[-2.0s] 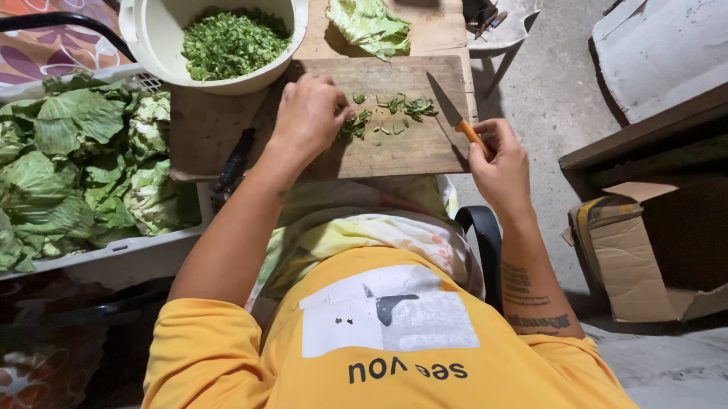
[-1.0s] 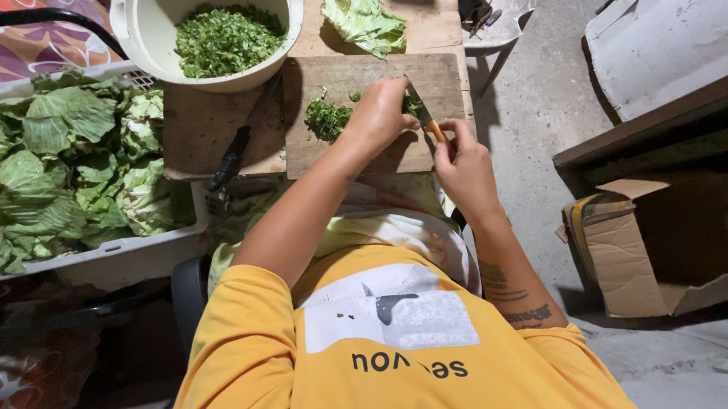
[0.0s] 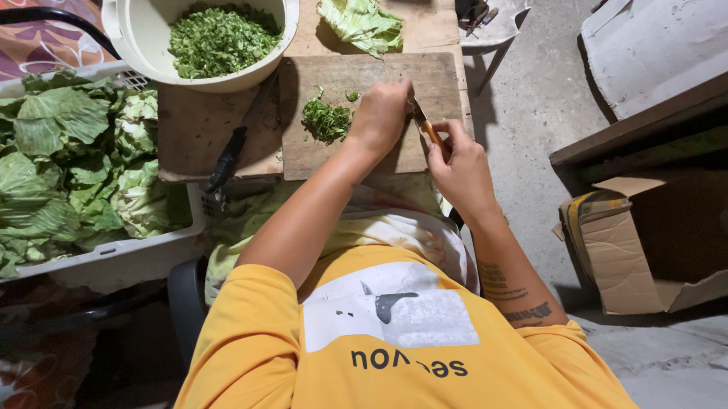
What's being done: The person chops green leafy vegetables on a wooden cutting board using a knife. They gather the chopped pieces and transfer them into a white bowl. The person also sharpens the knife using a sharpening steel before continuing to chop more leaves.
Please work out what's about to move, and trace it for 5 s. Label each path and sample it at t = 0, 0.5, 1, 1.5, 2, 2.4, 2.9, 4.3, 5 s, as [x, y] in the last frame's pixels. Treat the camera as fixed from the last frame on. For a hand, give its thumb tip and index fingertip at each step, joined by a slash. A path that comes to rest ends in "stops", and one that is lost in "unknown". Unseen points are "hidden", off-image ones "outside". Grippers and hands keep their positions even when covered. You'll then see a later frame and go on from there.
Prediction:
orange-handled knife: [421, 118] [434, 116] [423, 125] [412, 107] [405, 102] [411, 124] [410, 120] [420, 114] [419, 114]
left hand: [406, 101]/[404, 95] [404, 103]/[408, 104] [394, 109]/[400, 108] [398, 100]/[401, 98] [394, 111]/[397, 109] [388, 100]/[391, 102] [380, 99]/[385, 102] [405, 104]/[408, 96] [400, 110]/[407, 108]
right hand: [433, 145]/[435, 129] [445, 146]/[448, 129] [437, 155]/[434, 133] [426, 131]/[423, 114] [414, 133]/[411, 110] [418, 154]/[417, 132] [424, 147]/[420, 128] [432, 140]/[430, 124] [432, 140]/[428, 122]

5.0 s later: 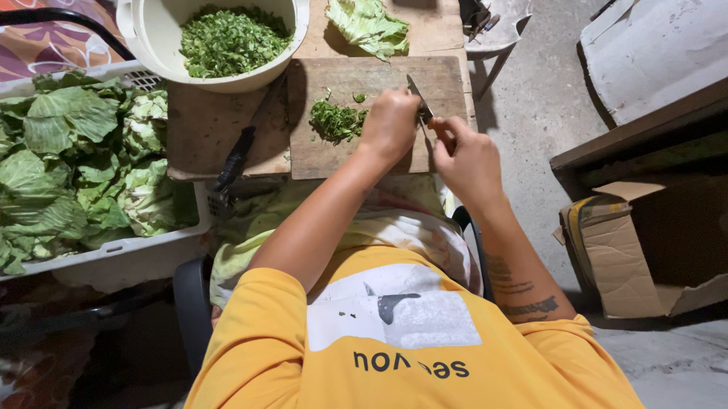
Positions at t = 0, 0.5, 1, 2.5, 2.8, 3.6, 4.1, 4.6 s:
orange-handled knife: [427, 115] [425, 124] [424, 116] [406, 121] [417, 109] [413, 120] [413, 114] [402, 111]
bunch of shredded green leaves: [417, 114] [412, 114] [410, 113] [409, 110] [402, 109] stops
left hand: [407, 111]/[414, 109] [403, 111]/[410, 109] [401, 105]/[408, 108] [393, 106]/[393, 106] [371, 87]/[381, 84] [391, 105]/[390, 99] [389, 103]/[396, 100] [397, 119]/[388, 119]
right hand: [439, 140]/[436, 122] [437, 151]/[437, 131] [438, 140]/[434, 122] [415, 147]/[410, 125] [434, 133]/[432, 117] [427, 143]/[425, 126] [425, 142]/[422, 121] [410, 142]/[409, 122]

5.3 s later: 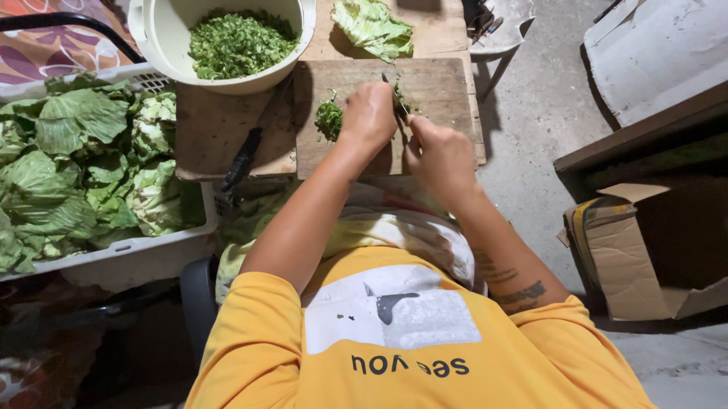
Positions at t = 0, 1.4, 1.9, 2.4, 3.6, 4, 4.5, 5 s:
orange-handled knife: [402, 111] [409, 125] [403, 115] [391, 113] [409, 122] [404, 114] [399, 115] [400, 123]
left hand: [389, 112]/[382, 108] [384, 104]/[386, 105] [375, 107]/[379, 110] [379, 112]/[374, 109] [388, 105]/[394, 94] [394, 119]/[391, 118] [384, 111]/[387, 111] [379, 103]/[384, 104]
right hand: [410, 141]/[407, 118] [423, 150]/[417, 131] [411, 142]/[410, 125] [403, 139]/[398, 122] [421, 145]/[419, 126] [414, 142]/[411, 122] [407, 148]/[405, 123] [407, 150]/[402, 126]

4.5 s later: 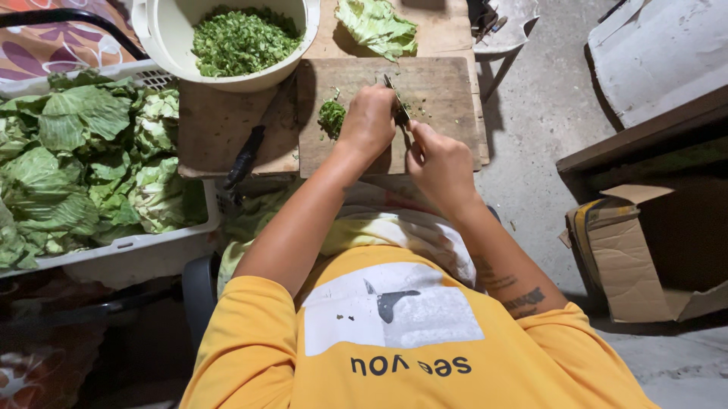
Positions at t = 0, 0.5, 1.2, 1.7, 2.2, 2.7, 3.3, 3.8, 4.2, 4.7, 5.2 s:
orange-handled knife: [403, 114] [404, 122] [403, 116] [405, 122] [402, 119] [398, 120] [399, 125] [397, 126] [390, 111] [381, 114] [379, 123]
left hand: [387, 110]/[391, 109] [383, 102]/[388, 103] [364, 132]/[363, 113] [382, 106]/[385, 107] [383, 111]/[388, 111] [380, 114]/[386, 112] [376, 110]/[384, 111] [371, 105]/[379, 105] [369, 109]/[376, 110] [364, 112]/[368, 110] [363, 119]/[362, 114]
right hand: [411, 146]/[409, 121] [411, 149]/[405, 124] [415, 146]/[413, 125] [417, 155]/[415, 132] [409, 155]/[408, 131] [408, 155]/[406, 133] [410, 156]/[404, 135] [412, 154]/[407, 139] [404, 137]/[397, 120] [394, 141]/[389, 123] [391, 153]/[386, 133]

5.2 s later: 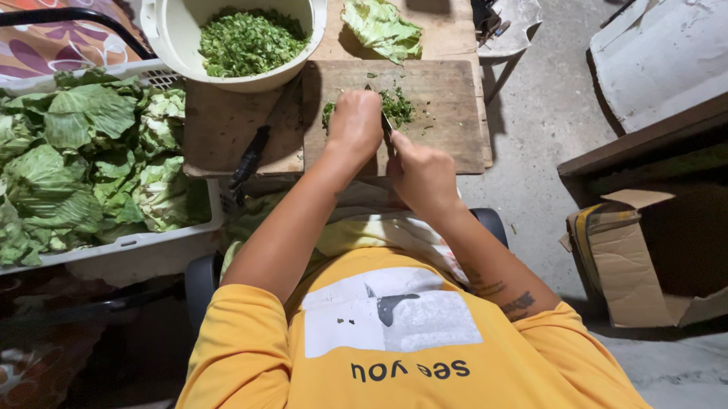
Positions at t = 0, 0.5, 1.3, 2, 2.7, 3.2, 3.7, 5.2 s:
orange-handled knife: [386, 125] [388, 132] [422, 121] [406, 130] [410, 126] [414, 123] [401, 107] [396, 126]
left hand: [369, 121]/[368, 117] [357, 108]/[363, 107] [388, 108]/[393, 105] [362, 121]/[366, 110] [386, 117]/[382, 105] [384, 107]/[389, 110] [384, 116]/[388, 117] [373, 110]/[377, 114]
right hand: [396, 155]/[392, 135] [400, 165]/[393, 143] [436, 150]/[435, 129] [421, 160]/[419, 141] [421, 158]/[421, 138] [426, 152]/[422, 132] [415, 137]/[410, 120] [406, 159]/[401, 136]

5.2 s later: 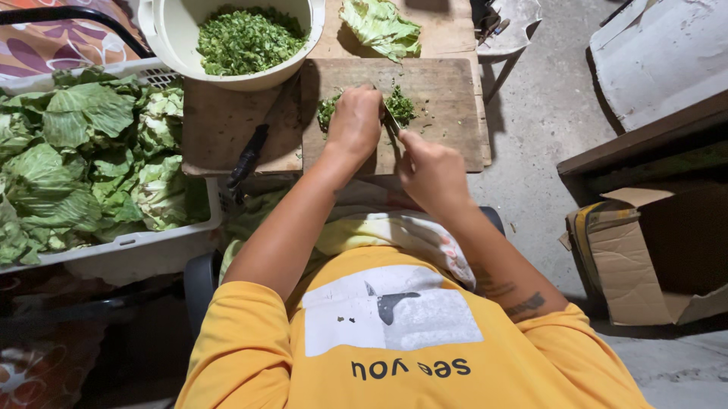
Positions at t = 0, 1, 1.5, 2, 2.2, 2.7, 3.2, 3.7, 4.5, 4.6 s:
left hand: [370, 107]/[375, 111] [363, 107]/[366, 105] [372, 110]/[365, 103] [365, 124]/[367, 96] [366, 137]/[338, 101] [389, 120]/[384, 108] [381, 113]/[385, 112] [372, 111]/[382, 110] [365, 106]/[375, 102] [363, 102]/[376, 99]
right hand: [404, 156]/[398, 133] [408, 144]/[400, 129] [400, 147]/[395, 125] [425, 148]/[418, 126] [421, 148]/[418, 127] [412, 153]/[410, 133] [411, 154]/[407, 132] [415, 150]/[408, 133] [397, 149]/[391, 126] [398, 142]/[392, 121]

